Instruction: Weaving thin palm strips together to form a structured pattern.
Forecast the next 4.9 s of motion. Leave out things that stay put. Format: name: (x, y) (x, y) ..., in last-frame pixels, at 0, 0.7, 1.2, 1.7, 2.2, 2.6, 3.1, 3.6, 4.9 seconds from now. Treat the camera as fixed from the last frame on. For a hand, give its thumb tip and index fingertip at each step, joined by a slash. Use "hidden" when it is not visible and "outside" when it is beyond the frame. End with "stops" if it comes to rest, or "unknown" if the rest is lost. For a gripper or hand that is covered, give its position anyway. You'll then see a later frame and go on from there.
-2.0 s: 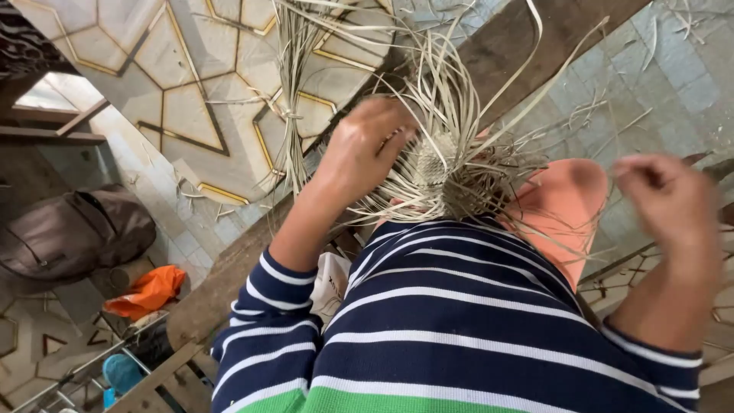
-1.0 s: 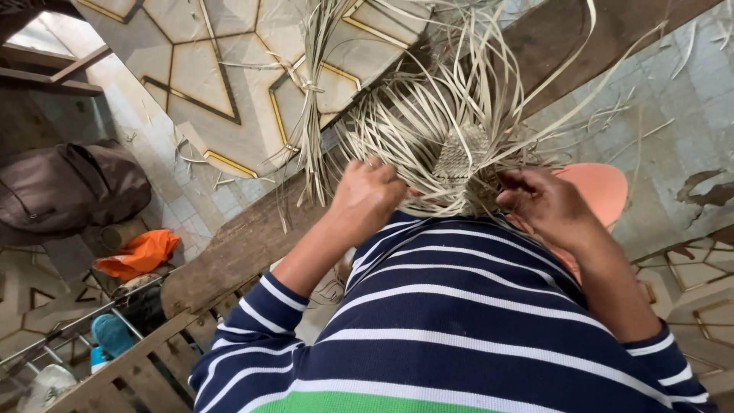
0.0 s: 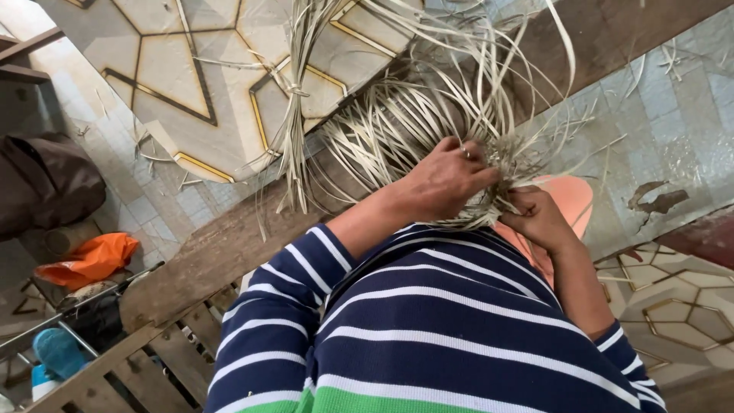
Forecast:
partly woven palm piece with loose ends: (487, 161) (484, 173) (498, 185) (498, 174) (508, 171) (513, 168) (519, 170) (500, 168) (489, 152)
left hand: (470, 183)/(489, 183) (475, 127)/(476, 133) (507, 155)/(498, 162) (479, 225)/(498, 218) (477, 236)/(493, 225) (498, 182)/(506, 172) (508, 181)/(506, 176) (387, 74)/(399, 68) (366, 129)/(377, 97)
right hand: (501, 216)/(508, 214) (487, 222)/(492, 216) (526, 213)/(524, 217) (535, 211)/(533, 212) (544, 217)/(542, 212) (522, 233)/(529, 229) (523, 230)/(528, 233) (528, 223)/(527, 229) (522, 213)/(513, 192)

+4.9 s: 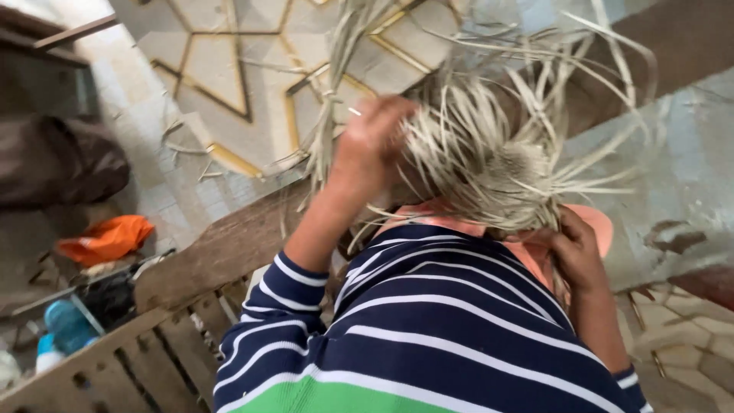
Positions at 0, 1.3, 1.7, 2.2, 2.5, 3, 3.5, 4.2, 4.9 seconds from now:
partly woven palm piece with loose ends: (513, 172) (480, 176) (490, 168) (479, 167) (480, 161) (489, 168) (469, 165) (498, 171) (480, 178)
tied bundle of palm strips: (331, 87) (286, 96) (368, 135) stops
left hand: (399, 138)/(415, 109) (285, 123)/(268, 113) (498, 185)/(488, 134) (354, 1)/(369, 15) (499, 186)/(465, 123) (510, 156)/(495, 157) (476, 124)/(463, 135) (431, 200)/(436, 209) (467, 31)/(435, 5)
right hand: (541, 236)/(534, 214) (453, 224)/(482, 207) (468, 210)/(481, 199) (501, 216)/(500, 206) (495, 205)/(501, 198) (455, 206)/(466, 202) (476, 195)/(493, 188) (486, 231)/(493, 207) (471, 240)/(484, 237)

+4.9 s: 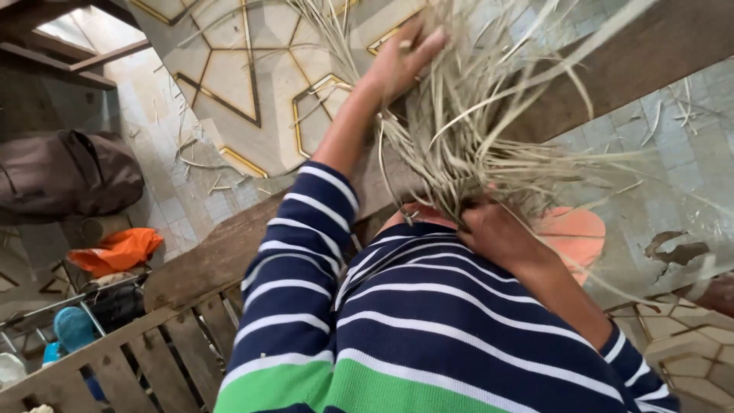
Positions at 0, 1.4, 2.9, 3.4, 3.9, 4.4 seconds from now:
partly woven palm piece with loose ends: (464, 172) (503, 152) stops
tied bundle of palm strips: (350, 71) (254, 125) (283, 123) (282, 116) (285, 134) (285, 134)
single long palm strip: hidden hidden hidden hidden (529, 197) (507, 196)
left hand: (445, 38)/(420, 21) (268, 87)/(271, 91) (296, 115)/(286, 116) (296, 114)/(273, 104) (455, 195)/(464, 198) (507, 177)/(509, 170)
right hand: (459, 231)/(471, 228) (469, 223)/(467, 202) unknown

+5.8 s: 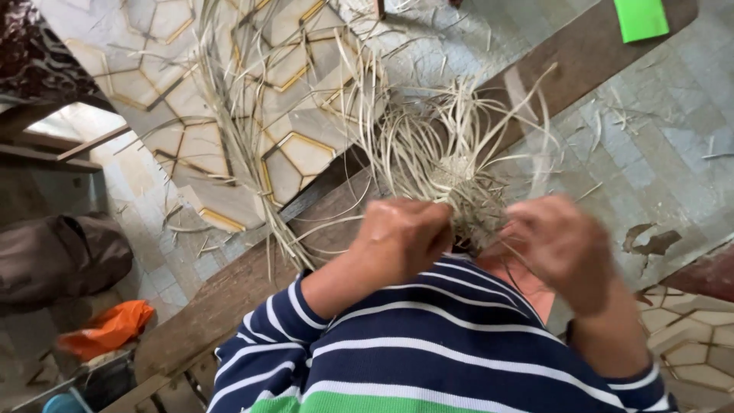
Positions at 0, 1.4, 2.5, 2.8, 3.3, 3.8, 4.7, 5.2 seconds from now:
single long palm strip: (505, 220) (483, 213) (487, 194) (498, 194) (525, 161) (501, 193) (504, 204) (466, 219)
left hand: (440, 213)/(432, 239) (482, 214)/(474, 214) (478, 201)/(469, 187) (463, 210)/(457, 211) (358, 162)/(365, 169) (498, 199)/(501, 211) (423, 233)/(417, 236) (437, 230)/(432, 235)
right hand: (522, 221)/(512, 211) (484, 211)/(480, 206) (491, 197)/(491, 196) (526, 177)/(525, 174) (672, 170)/(671, 174) (511, 195)/(503, 184) (628, 165)/(638, 135) (505, 206)/(500, 200)

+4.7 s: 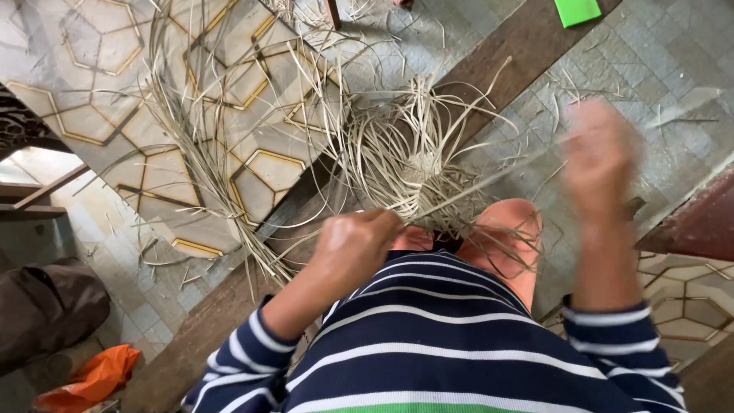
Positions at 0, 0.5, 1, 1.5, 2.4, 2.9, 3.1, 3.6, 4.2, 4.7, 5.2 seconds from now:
single long palm strip: (470, 189) (436, 209) (444, 209) (436, 198) (451, 178) (459, 196) (454, 188) (458, 191) (456, 199) (453, 205) (457, 192)
left hand: (396, 229)/(391, 232) (410, 224)/(406, 230) (437, 214)/(433, 212) (416, 206)/(420, 205) (338, 130)/(349, 98) (449, 200)/(453, 191) (441, 195)/(440, 189) (449, 195)/(455, 187) (447, 206)/(451, 201) (447, 198)/(460, 203) (452, 200)/(449, 193)
right hand: (580, 136)/(584, 107) (473, 192)/(467, 187) (452, 208)/(441, 197) (484, 185)/(476, 179) (485, 193)/(478, 194) (474, 202)/(473, 187) (469, 188)/(473, 182) (466, 188)/(464, 192) (461, 195)/(460, 202) (466, 202)/(463, 209) (456, 194)/(458, 195)

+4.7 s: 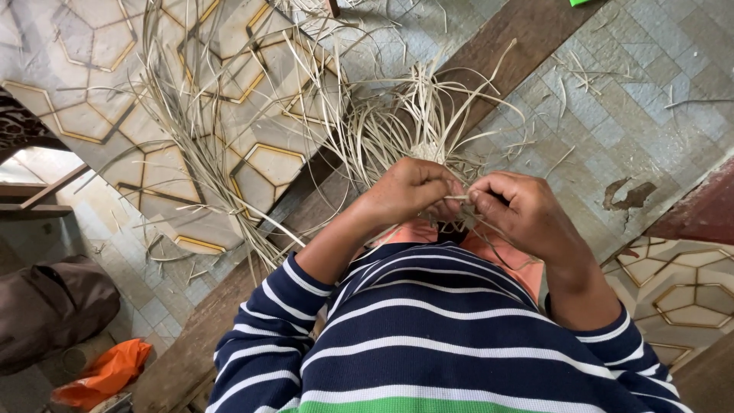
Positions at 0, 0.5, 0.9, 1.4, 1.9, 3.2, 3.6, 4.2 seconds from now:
single long palm strip: (459, 197) (463, 184) (440, 181) (447, 180) (457, 183) (473, 199) (471, 177) (307, 161)
left hand: (453, 190)/(466, 195) (458, 192)/(455, 185) (429, 187)/(437, 189) (448, 191)/(439, 187) (445, 190)/(445, 182) (460, 182)/(471, 181) (333, 112)/(347, 98) (418, 181)/(416, 198)
right hand: (472, 194)/(469, 202) (462, 187)/(464, 187) (533, 149)/(525, 150) (480, 179)/(481, 178) (468, 188)/(469, 186) (485, 195)/(485, 212) (527, 202)/(526, 210) (518, 194)/(529, 197)

